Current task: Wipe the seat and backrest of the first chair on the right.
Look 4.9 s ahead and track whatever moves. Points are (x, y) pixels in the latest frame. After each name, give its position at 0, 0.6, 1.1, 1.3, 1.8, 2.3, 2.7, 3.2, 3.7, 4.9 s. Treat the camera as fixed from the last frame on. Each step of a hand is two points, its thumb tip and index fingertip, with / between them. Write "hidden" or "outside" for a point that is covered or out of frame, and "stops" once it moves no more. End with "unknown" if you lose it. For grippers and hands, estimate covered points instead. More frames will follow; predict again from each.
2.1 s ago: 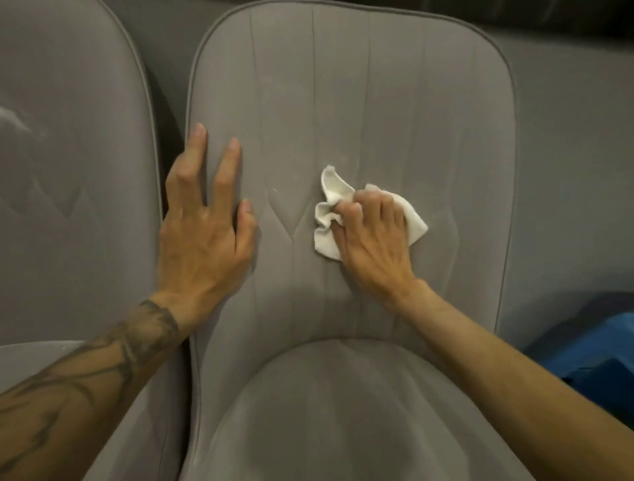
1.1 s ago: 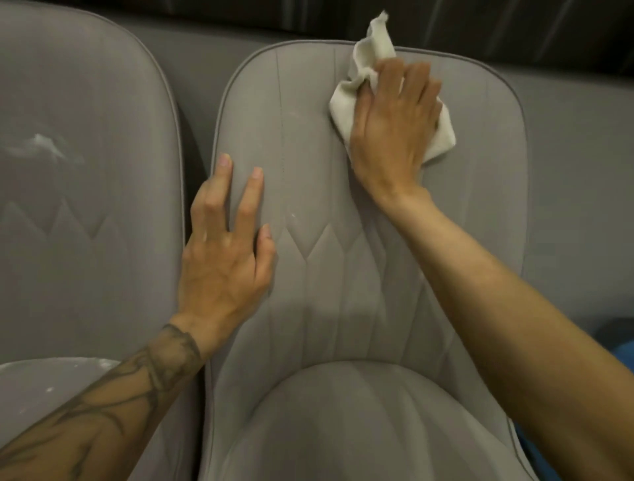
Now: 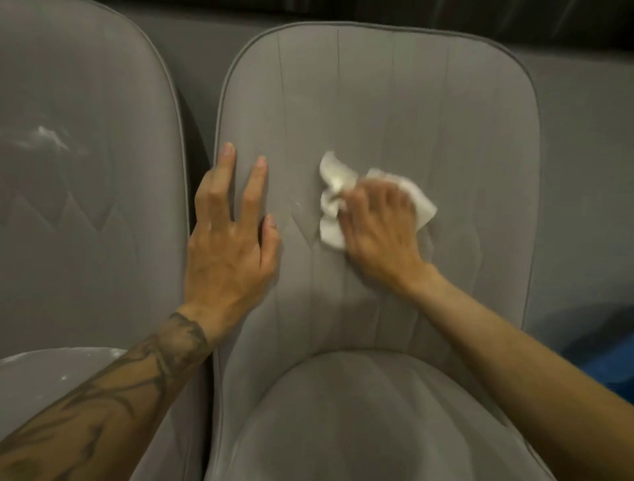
white cleaning cloth: (371, 203) (382, 210) (360, 295) (364, 295) (363, 220) (354, 131) (342, 90) (282, 146) (284, 161) (264, 214)
left hand: (266, 216)/(254, 161) (264, 216)/(254, 159) (266, 215)/(255, 158) (263, 217)/(254, 160) (265, 218)/(254, 161) (264, 219)/(254, 160) (260, 217)/(229, 154) (241, 217)/(227, 161) (218, 192)/(204, 139) (210, 202)/(203, 157)
right hand: (343, 205)/(349, 196) (363, 204)/(370, 195) (337, 294)/(342, 287) (341, 295)/(344, 287) (339, 215)/(354, 208) (330, 119)/(347, 117) (312, 71)/(328, 69) (251, 145)/(262, 135) (251, 155)/(261, 143) (234, 212)/(243, 197)

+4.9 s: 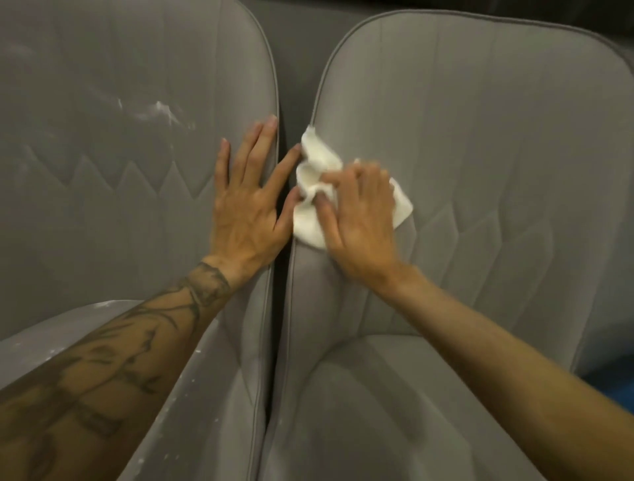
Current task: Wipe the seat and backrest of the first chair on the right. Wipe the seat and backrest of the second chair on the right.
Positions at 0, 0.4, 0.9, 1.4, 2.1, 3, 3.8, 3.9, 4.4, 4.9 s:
white cleaning cloth: (347, 196) (326, 274) (318, 300) (320, 331) (352, 366) (258, 424) (223, 423) (194, 413) (164, 373) (156, 374)
left hand: (296, 181)/(293, 138) (295, 180)/(289, 148) (295, 181)/(289, 151) (297, 181)/(291, 154) (295, 228)/(283, 188) (46, 461)/(54, 435) outside outside outside outside
right hand: (321, 192)/(328, 178) (308, 276)/(311, 260) (295, 303)/(305, 289) (298, 329)/(304, 318) (329, 354)/(335, 338) (232, 408)/(245, 395) (209, 399)/(233, 394) (173, 390)/(205, 387) (144, 360)/(173, 344) (133, 360)/(159, 349)

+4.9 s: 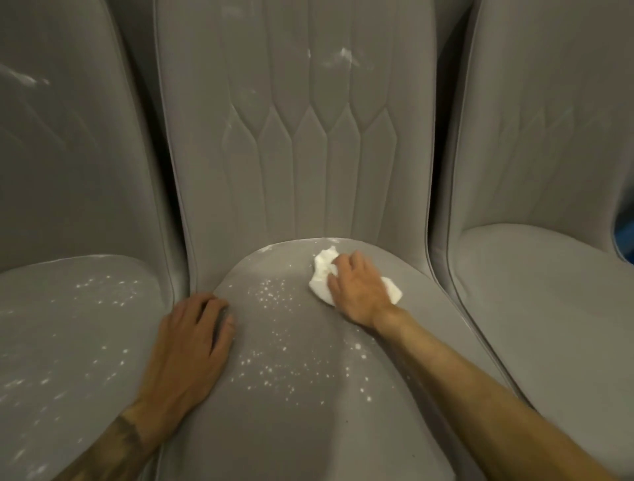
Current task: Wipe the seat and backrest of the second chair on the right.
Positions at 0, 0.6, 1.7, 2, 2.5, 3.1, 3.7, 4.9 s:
white cleaning cloth: (351, 281) (358, 264) (347, 273) (305, 296) (303, 272) (251, 307) (300, 284) (417, 317)
left hand: (226, 320)/(225, 317) (224, 320)/(223, 317) (222, 320)/(222, 315) (219, 321)/(222, 315) (218, 320)/(222, 315) (198, 330)/(207, 320) (196, 332)/(200, 323) (200, 334)/(199, 321)
right hand: (332, 274)/(339, 266) (342, 255)/(353, 246) (331, 261)/(339, 256) (284, 287)/(292, 279) (284, 264)/(295, 255) (225, 301)/(236, 292) (279, 277)/(289, 269) (397, 302)/(402, 300)

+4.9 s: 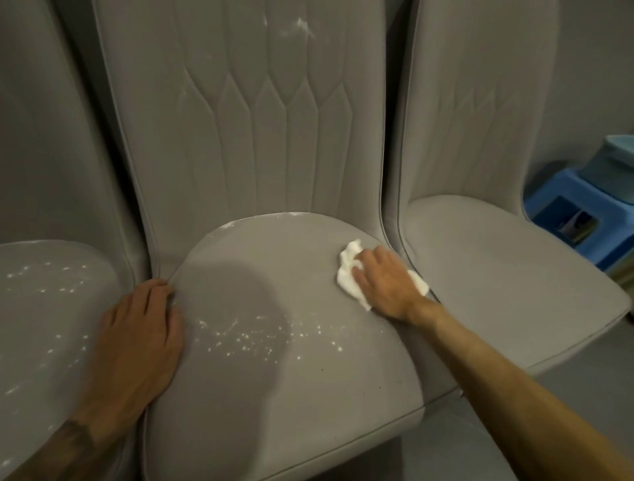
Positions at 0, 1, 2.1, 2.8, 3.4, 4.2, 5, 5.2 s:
white cleaning cloth: (376, 277) (369, 300) (413, 322) (360, 367) (383, 345) (344, 304) (279, 330) (307, 284)
right hand: (359, 265)/(363, 264) (351, 288)/(356, 287) (399, 300)/(405, 301) (341, 347)/(346, 347) (372, 322)/(376, 324) (331, 288)/(337, 280) (255, 322)/(263, 311) (290, 270)/(301, 261)

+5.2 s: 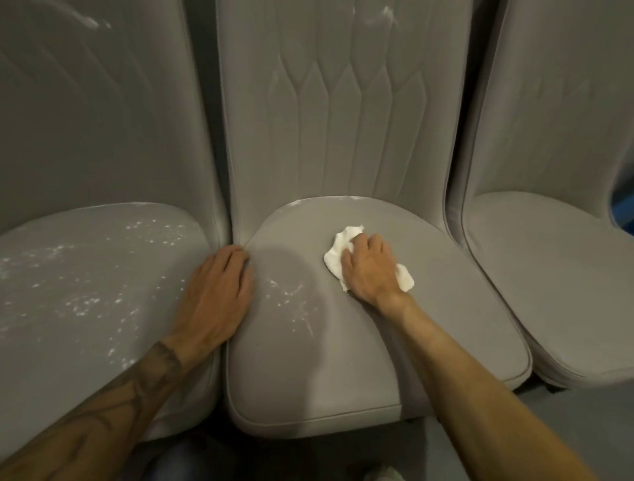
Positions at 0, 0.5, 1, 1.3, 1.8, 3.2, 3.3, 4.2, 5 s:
white cleaning cloth: (365, 262) (309, 253) (270, 265) (266, 257) (268, 306) (279, 367) (265, 371) (262, 378) (357, 321)
left hand: (244, 270)/(242, 263) (222, 282)/(216, 270) (213, 286)/(213, 275) (211, 289)/(214, 276) (219, 292)/(218, 278) (235, 286)/(216, 278) stops
right hand: (350, 247)/(360, 241) (290, 245)/(300, 237) (242, 259)/(250, 255) (239, 250)/(248, 244) (234, 306)/(239, 302) (248, 350)/(256, 341) (235, 358)/(246, 349) (227, 377)/(241, 362) (337, 301)/(348, 296)

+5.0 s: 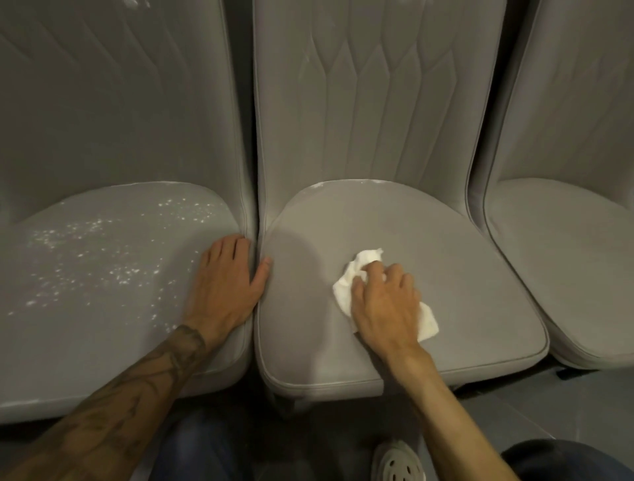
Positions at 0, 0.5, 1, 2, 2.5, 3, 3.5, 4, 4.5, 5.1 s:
white cleaning cloth: (381, 298) (359, 235) (325, 228) (419, 206) (416, 201) (394, 194) (404, 195) (398, 196) (359, 192) (371, 192)
left hand: (265, 260)/(245, 255) (264, 259)/(246, 250) (265, 258)/(250, 254) (281, 234)/(271, 224) stops
right hand: (362, 278)/(372, 274) (343, 224)/(351, 212) (305, 218)/(310, 210) (413, 194)/(417, 193) (407, 187)/(410, 187) (385, 188)/(388, 180) (393, 184)/(394, 183) (388, 191)/(391, 185) (347, 187)/(348, 180) (362, 183)/(363, 174)

